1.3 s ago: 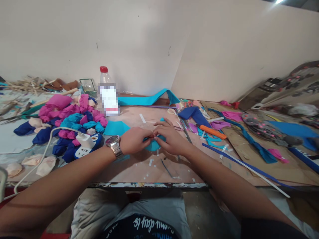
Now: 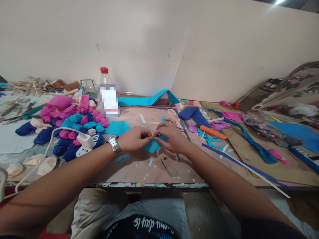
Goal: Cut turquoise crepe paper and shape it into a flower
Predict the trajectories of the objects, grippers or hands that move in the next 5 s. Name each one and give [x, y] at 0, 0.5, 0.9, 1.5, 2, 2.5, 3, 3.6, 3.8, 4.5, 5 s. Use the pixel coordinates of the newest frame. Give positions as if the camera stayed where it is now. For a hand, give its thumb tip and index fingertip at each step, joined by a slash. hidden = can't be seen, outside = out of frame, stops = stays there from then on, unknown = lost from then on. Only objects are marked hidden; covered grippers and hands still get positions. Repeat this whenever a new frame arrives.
turquoise crepe paper strip: [152, 146] [152, 146] [152, 140] [151, 140] [151, 146] [150, 140] [149, 138] [149, 132] [148, 132] [152, 145] [152, 147]
left hand: [154, 139]/[151, 143] [155, 139]/[154, 142] [146, 136]/[148, 138] [145, 134]/[147, 135] [151, 138]/[152, 141] [141, 132]/[144, 132] [141, 132]/[145, 131] [136, 126]/[142, 122] [135, 126]/[142, 122] [151, 139]/[151, 142] [154, 141]/[149, 146]
right hand: [155, 138]/[155, 138] [157, 139]/[156, 140] [161, 134]/[161, 135] [157, 134]/[157, 134] [155, 138]/[155, 138] [161, 134]/[160, 135] [158, 132]/[158, 132] [162, 128]/[162, 129] [162, 129]/[161, 130] [155, 139]/[155, 139] [154, 139]/[155, 141]

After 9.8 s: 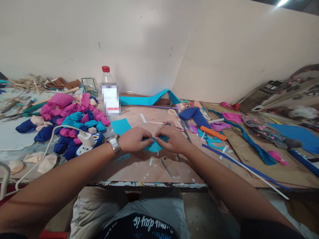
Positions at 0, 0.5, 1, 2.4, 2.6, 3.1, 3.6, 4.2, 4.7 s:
turquoise crepe paper strip: [153, 147] [150, 145] [141, 150] [125, 132] [125, 134] [136, 143] stops
left hand: [153, 141]/[147, 146] [149, 146]/[145, 148] [147, 146]/[140, 143] [104, 117]/[103, 116] [99, 113]/[102, 112] [153, 137]/[150, 138] [153, 138]/[146, 139] [149, 134]/[149, 138] [153, 132]/[148, 136]
right hand: [156, 138]/[157, 140] [157, 136]/[158, 137] [162, 132]/[162, 134] [156, 134]/[156, 136] [155, 135]/[155, 137] [154, 137]/[154, 138] [154, 137]/[153, 137] [154, 134]/[153, 134] [155, 133]/[153, 133]

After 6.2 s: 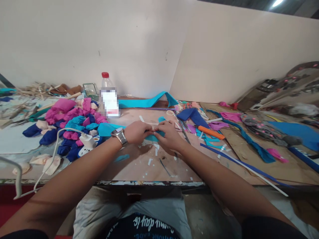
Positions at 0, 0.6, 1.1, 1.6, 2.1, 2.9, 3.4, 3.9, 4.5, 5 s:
turquoise crepe paper strip: [149, 139] [150, 138] [150, 139] [150, 139] [149, 135] [147, 139] [145, 141] [145, 142] [140, 143] [139, 143]
left hand: [153, 132]/[150, 135] [152, 135]/[150, 136] [153, 134]/[151, 136] [151, 134]/[150, 137] [144, 131]/[146, 133] [150, 134]/[144, 137] [151, 136]/[145, 139] [151, 136]/[146, 139] [149, 136]/[148, 139] [146, 136]/[148, 139]

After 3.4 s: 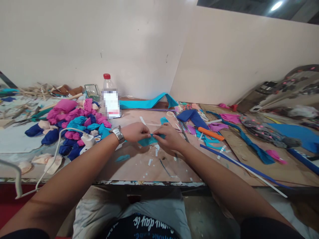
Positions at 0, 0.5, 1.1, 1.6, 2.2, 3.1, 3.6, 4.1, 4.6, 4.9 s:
turquoise crepe paper strip: [145, 142] [146, 143] [141, 143] [140, 143] [139, 144] [137, 141] [141, 137] [148, 136] stops
left hand: [151, 136]/[146, 140] [152, 136]/[147, 140] [149, 137]/[149, 140] [147, 137]/[149, 140] [146, 137]/[147, 140] [145, 133]/[146, 138] [142, 130]/[139, 134] [144, 133]/[144, 135] stops
right hand: [153, 136]/[152, 137] [153, 135]/[153, 137] [153, 136]/[151, 136] [153, 136]/[151, 138] [152, 137]/[151, 138] [155, 134]/[152, 134] [158, 131]/[154, 131] [157, 132]/[153, 132] stops

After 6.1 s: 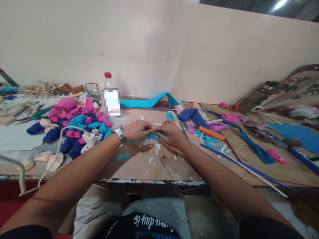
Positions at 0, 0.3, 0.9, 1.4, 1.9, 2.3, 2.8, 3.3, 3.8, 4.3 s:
turquoise crepe paper strip: [149, 137] [150, 136] [152, 136] [153, 134] [153, 135] [153, 135] [153, 135] [153, 136] [154, 135] [153, 129]
left hand: [154, 131]/[151, 134] [154, 131]/[151, 134] [154, 131]/[153, 133] [155, 130]/[153, 132] [156, 132]/[154, 132] [155, 131]/[153, 133] [154, 133]/[154, 133] [154, 133]/[153, 134] [154, 132]/[152, 134] [149, 128]/[148, 128]
right hand: [156, 132]/[153, 132] [156, 132]/[154, 131] [156, 130]/[155, 131] [157, 130]/[156, 130] [158, 131]/[157, 132] [158, 132]/[157, 132] [157, 132]/[156, 131] [156, 132]/[156, 132] [157, 132]/[156, 132] [160, 127]/[160, 127]

